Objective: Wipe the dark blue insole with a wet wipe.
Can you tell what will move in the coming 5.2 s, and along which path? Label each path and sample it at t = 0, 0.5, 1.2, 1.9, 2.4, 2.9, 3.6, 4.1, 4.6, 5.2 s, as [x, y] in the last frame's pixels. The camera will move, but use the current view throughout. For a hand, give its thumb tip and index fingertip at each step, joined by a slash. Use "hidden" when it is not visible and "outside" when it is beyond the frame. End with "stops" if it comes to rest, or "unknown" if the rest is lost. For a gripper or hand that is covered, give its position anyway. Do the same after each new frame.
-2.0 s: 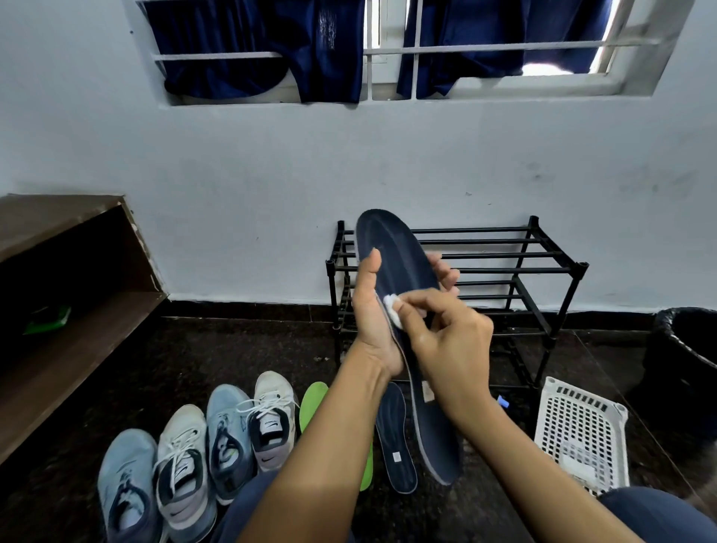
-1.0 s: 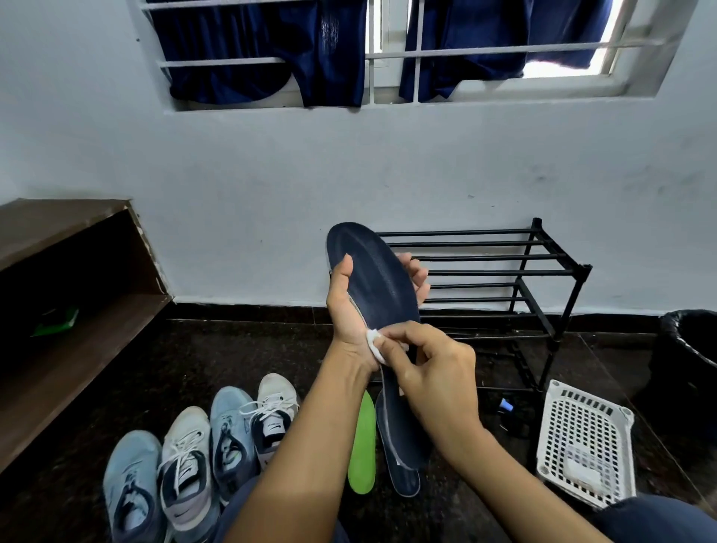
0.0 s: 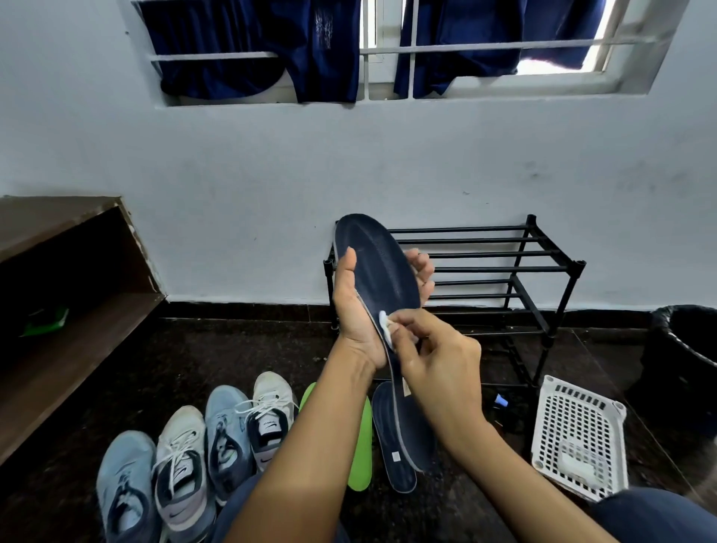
dark blue insole: [397, 329] [401, 345] [390, 342] [410, 351] [405, 351] [405, 355] [414, 366] [406, 371] [390, 376] [389, 377]
white wet wipe: [385, 326] [401, 311] [384, 321] [403, 305] [406, 315] [400, 319] [412, 294] [394, 306] [369, 317] [369, 329]
left hand: [366, 248]/[419, 261] [372, 244]/[435, 260] [351, 242]/[409, 243] [403, 258]/[438, 266] [378, 251]/[425, 260] [389, 254]/[429, 258] [413, 271]/[444, 270] [405, 268]/[438, 262] [372, 262]/[419, 256] [381, 250]/[410, 248]
right hand: [393, 324]/[389, 320] [408, 310]/[406, 305] [386, 324]/[385, 322] [407, 306]/[406, 308] [406, 311]/[409, 319] [399, 316]/[403, 328] [413, 293]/[414, 304] [395, 305]/[399, 312] [373, 322]/[371, 320] [372, 335]/[370, 333]

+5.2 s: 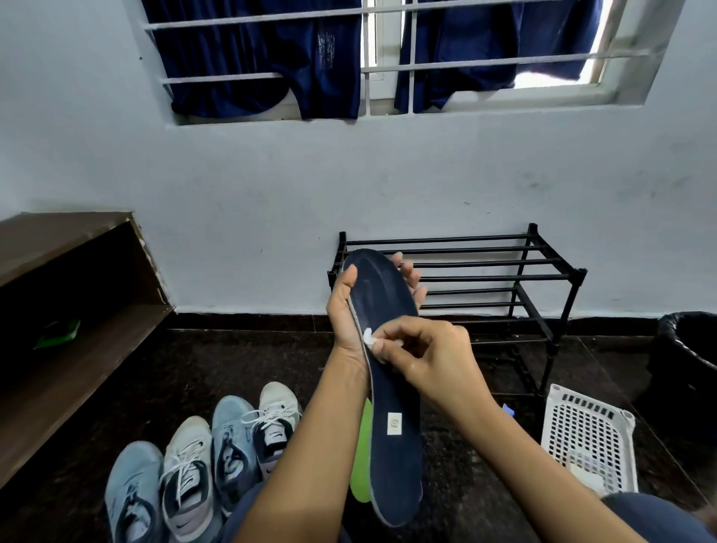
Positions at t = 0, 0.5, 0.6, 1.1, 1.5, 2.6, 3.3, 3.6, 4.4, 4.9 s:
dark blue insole: [390, 385] [406, 386] [388, 383] [404, 384] [381, 386] [420, 398] [412, 397] [396, 394] [406, 396] [400, 397]
white wet wipe: [370, 338] [379, 310] [372, 331] [384, 300] [365, 341] [398, 308] [382, 306] [380, 341] [389, 332] [384, 346]
left hand: [380, 261]/[409, 259] [394, 262]/[435, 272] [367, 258]/[416, 265] [405, 264]/[440, 271] [373, 261]/[406, 254] [414, 283]/[446, 276] [402, 271]/[437, 270] [388, 264]/[419, 262] [395, 261]/[431, 260] [392, 262]/[417, 264]
right hand: [373, 344]/[371, 342] [385, 316]/[383, 314] [374, 335]/[372, 334] [387, 305]/[387, 304] [368, 340]/[367, 343] [405, 315]/[400, 313] [389, 312]/[385, 311] [382, 340]/[379, 345] [392, 331]/[392, 335] [383, 346]/[385, 350]

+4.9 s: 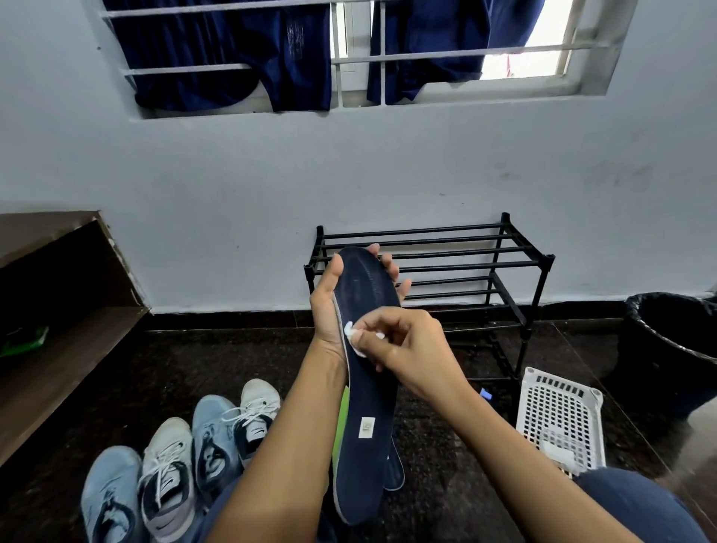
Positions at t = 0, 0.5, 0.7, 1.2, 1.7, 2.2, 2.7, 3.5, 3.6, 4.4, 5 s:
dark blue insole: [370, 383] [385, 397] [371, 388] [383, 399] [400, 405] [385, 405] [368, 397] [400, 399] [412, 399] [389, 396] [406, 400]
white wet wipe: [352, 334] [362, 307] [353, 331] [357, 315] [375, 303] [367, 312] [351, 335] [387, 311] [399, 304] [378, 333] [386, 312]
left hand: [358, 251]/[384, 253] [366, 261]/[404, 266] [349, 256]/[385, 257] [364, 262]/[396, 265] [391, 270]/[423, 276] [377, 268]/[409, 274] [351, 264]/[379, 264] [371, 271]/[397, 273] [380, 274]/[407, 277] [358, 266]/[382, 269] [371, 272]/[391, 277]
right hand: [351, 334]/[353, 338] [365, 313]/[362, 313] [353, 331]/[353, 335] [361, 319]/[357, 319] [381, 303]/[377, 299] [373, 314]/[371, 311] [351, 335]/[349, 339] [391, 312]/[391, 316] [402, 304]/[404, 309] [377, 328]/[379, 344] [386, 307]/[386, 317]

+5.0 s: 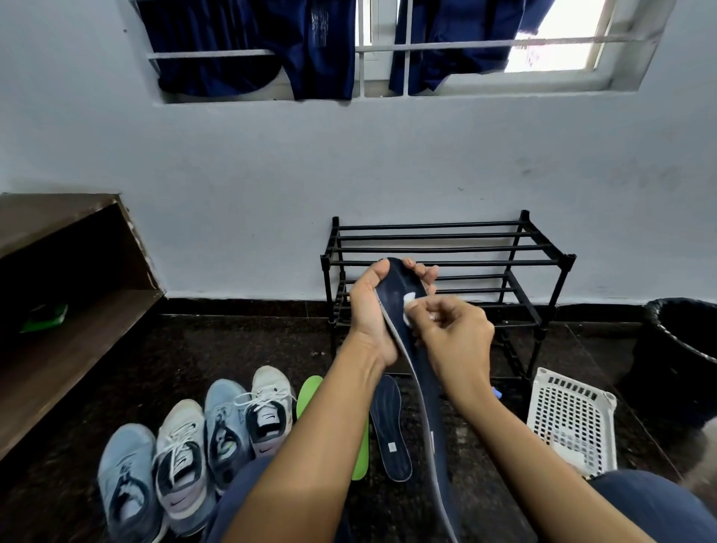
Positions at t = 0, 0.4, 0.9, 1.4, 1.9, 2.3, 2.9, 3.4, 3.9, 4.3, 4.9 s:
white wet wipe: [409, 303] [412, 305] [399, 319] [414, 306] [427, 297] [422, 292] [402, 316] [401, 324] [418, 300] [424, 297] [402, 312]
left hand: [396, 262]/[416, 268] [402, 263]/[424, 271] [397, 267]/[418, 275] [402, 264]/[426, 277] [411, 266]/[441, 279] [406, 263]/[427, 276] [381, 253]/[411, 271] [369, 250]/[396, 267] [385, 251]/[414, 272] [402, 263]/[428, 287] [390, 259]/[414, 276]
right hand: [409, 299]/[409, 309] [414, 302]/[413, 310] [400, 316]/[400, 327] [415, 297]/[415, 314] [430, 289]/[425, 303] [425, 286]/[423, 303] [405, 314]/[402, 325] [403, 322]/[401, 334] [421, 296]/[421, 312] [430, 289]/[425, 304] [404, 307]/[402, 322]

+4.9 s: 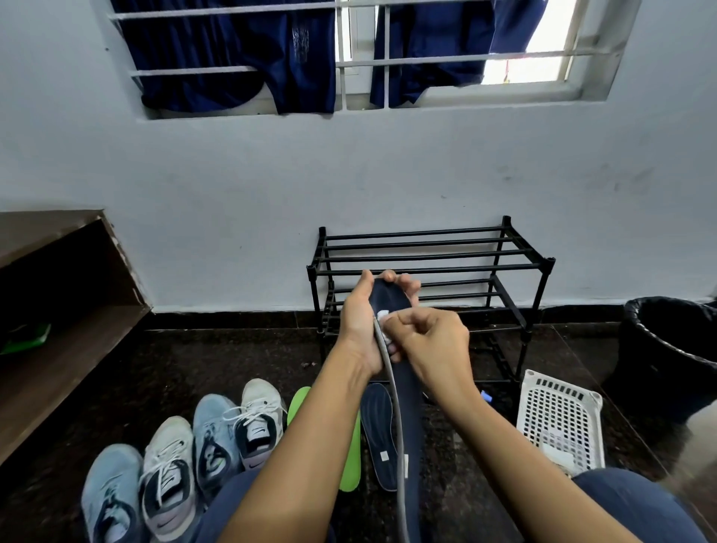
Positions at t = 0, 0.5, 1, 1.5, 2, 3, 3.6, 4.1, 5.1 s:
dark blue insole: [408, 405] [416, 410] [427, 412] [418, 411] [421, 411] [422, 410] [425, 413] [426, 413] [404, 413]
white wet wipe: [383, 320] [396, 297] [399, 295] [394, 296] [393, 298] [393, 313] [395, 329] [402, 302] [382, 336]
left hand: [371, 269]/[394, 284] [389, 277]/[404, 289] [393, 276]/[411, 291] [378, 276]/[421, 276] [378, 276]/[423, 276] [369, 276]/[412, 276] [369, 281]/[412, 280] [378, 279]/[427, 281] [369, 267]/[403, 279]
right hand: [385, 315]/[383, 330] [397, 292]/[395, 303] [400, 292]/[396, 299] [396, 296]/[392, 299] [396, 296]/[394, 300] [395, 307]/[395, 317] [397, 320]/[399, 338] [403, 294]/[401, 302] [385, 333]/[385, 337]

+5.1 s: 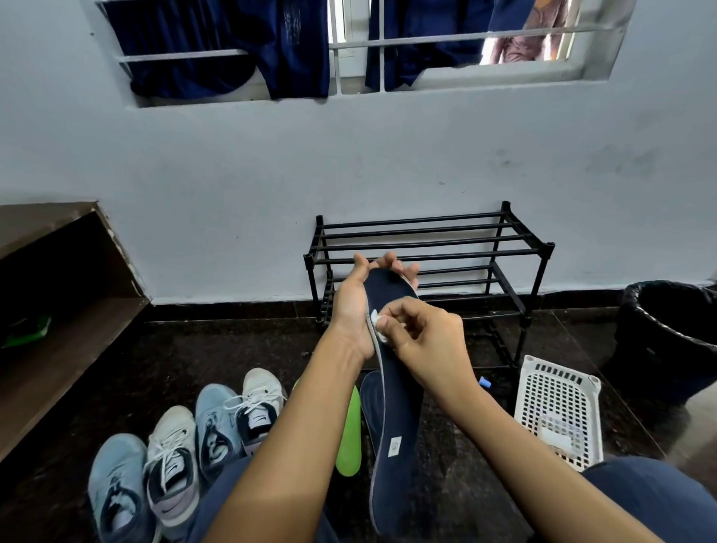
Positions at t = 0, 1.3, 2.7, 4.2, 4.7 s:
dark blue insole: [400, 399] [417, 405] [403, 402] [441, 448] [442, 441]
white wet wipe: [378, 322] hidden [411, 368] [423, 416] hidden
left hand: [364, 254]/[398, 265] [384, 265]/[412, 279] [359, 282]/[384, 286] [372, 421]/[378, 420] [356, 407]/[361, 405]
right hand: [380, 320]/[380, 323] [391, 290]/[393, 293] [411, 358]/[412, 365] [431, 415]/[429, 416] [388, 446]/[392, 434]

